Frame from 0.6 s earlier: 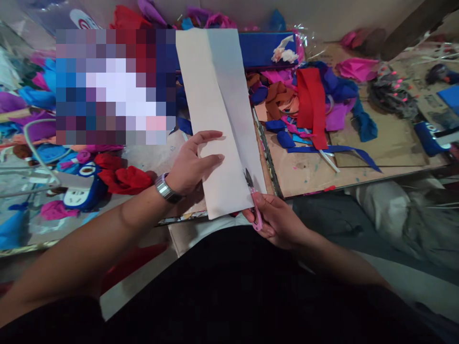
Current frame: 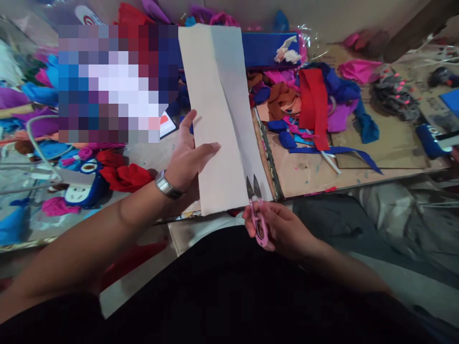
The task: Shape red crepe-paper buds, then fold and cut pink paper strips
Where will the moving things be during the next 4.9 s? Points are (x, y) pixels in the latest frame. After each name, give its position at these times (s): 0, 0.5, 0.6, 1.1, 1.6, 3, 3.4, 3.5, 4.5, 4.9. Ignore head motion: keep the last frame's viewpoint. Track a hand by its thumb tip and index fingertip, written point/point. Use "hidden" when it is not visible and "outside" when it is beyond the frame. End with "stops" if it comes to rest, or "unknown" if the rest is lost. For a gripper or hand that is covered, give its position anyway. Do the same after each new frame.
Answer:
folded pale pink paper sheet: (222, 118) (228, 123) (230, 123) (233, 126) hidden (239, 133) stops
pink-handled thread snips: (257, 211) (249, 227) (254, 228) (262, 225) (259, 212) (255, 207) stops
left hand: (220, 146)/(204, 113) (222, 151)/(218, 131) (225, 156)/(222, 136) (223, 167)/(224, 154) unknown
right hand: (261, 203)/(246, 219) (250, 230)/(231, 235) (256, 222)/(234, 231) (268, 222)/(252, 239) (260, 202)/(246, 216) (254, 202)/(247, 214) stops

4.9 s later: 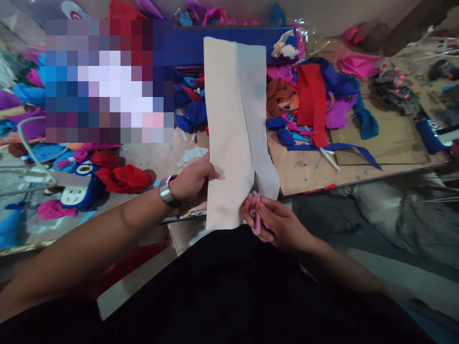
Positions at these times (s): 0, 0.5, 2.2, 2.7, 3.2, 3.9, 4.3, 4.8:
left hand: (219, 176)/(231, 154) (220, 178)/(232, 151) (220, 179)/(228, 158) (221, 180)/(230, 159) (224, 182)/(232, 165) (221, 182)/(230, 166) (227, 164)/(231, 146) (229, 168)/(229, 144)
right hand: (254, 201)/(248, 212) (254, 199)/(249, 212) (255, 197)/(250, 212) (256, 193)/(248, 205) (257, 193)/(250, 207) (256, 191)/(251, 205) (254, 195)/(247, 207) (253, 195)/(246, 208)

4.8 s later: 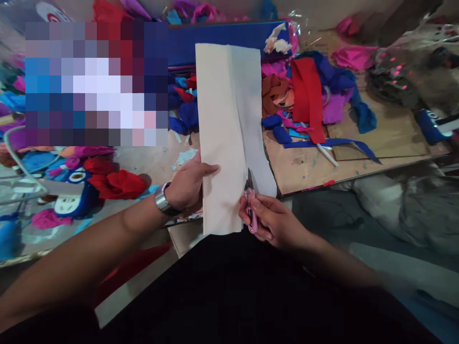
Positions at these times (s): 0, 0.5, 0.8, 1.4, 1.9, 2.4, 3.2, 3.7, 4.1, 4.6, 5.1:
folded pale pink paper sheet: (231, 138) (229, 136) (229, 136) (229, 138) (230, 138) (230, 139) (227, 141) (226, 143) stops
pink-handled thread snips: (250, 202) (247, 203) (248, 203) (249, 199) (249, 195) (249, 196) (245, 198) (245, 196) (245, 197) (247, 194) (247, 191)
left hand: (223, 169)/(222, 144) (220, 167)/(221, 144) (220, 168)/(222, 145) (221, 170)/(222, 146) (223, 172)/(222, 147) (222, 172)/(222, 146) (224, 159)/(219, 144) (223, 160)/(218, 146) (221, 162)/(217, 144) (222, 168)/(219, 146) (221, 168)/(218, 148)
right hand: (249, 197)/(243, 210) (245, 199)/(244, 217) (245, 199)/(245, 217) (246, 194)/(241, 207) (248, 191)/(242, 205) (246, 192)/(244, 207) (242, 196)/(236, 206) (243, 193)/(237, 204) (242, 194)/(240, 205) (245, 189)/(236, 200) (244, 187)/(238, 200)

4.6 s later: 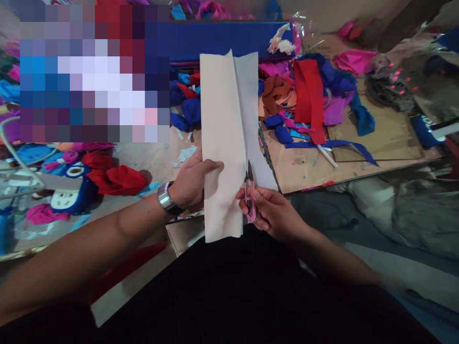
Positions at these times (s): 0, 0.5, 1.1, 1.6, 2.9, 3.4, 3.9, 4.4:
folded pale pink paper sheet: (230, 143) (230, 144) (230, 149) (231, 154) stops
left hand: (226, 165)/(222, 143) (225, 166)/(222, 145) (224, 151)/(227, 155) (228, 162)/(228, 162) (223, 153)/(224, 154) (225, 154)/(225, 152) (224, 155)/(227, 154) (226, 161)/(232, 157)
right hand: (249, 187)/(238, 198) (248, 186)/(240, 198) (247, 191)/(239, 203) (248, 187)/(241, 199) (247, 195)/(240, 206) (248, 193)/(241, 205) (250, 195)/(242, 209) (251, 186)/(243, 201)

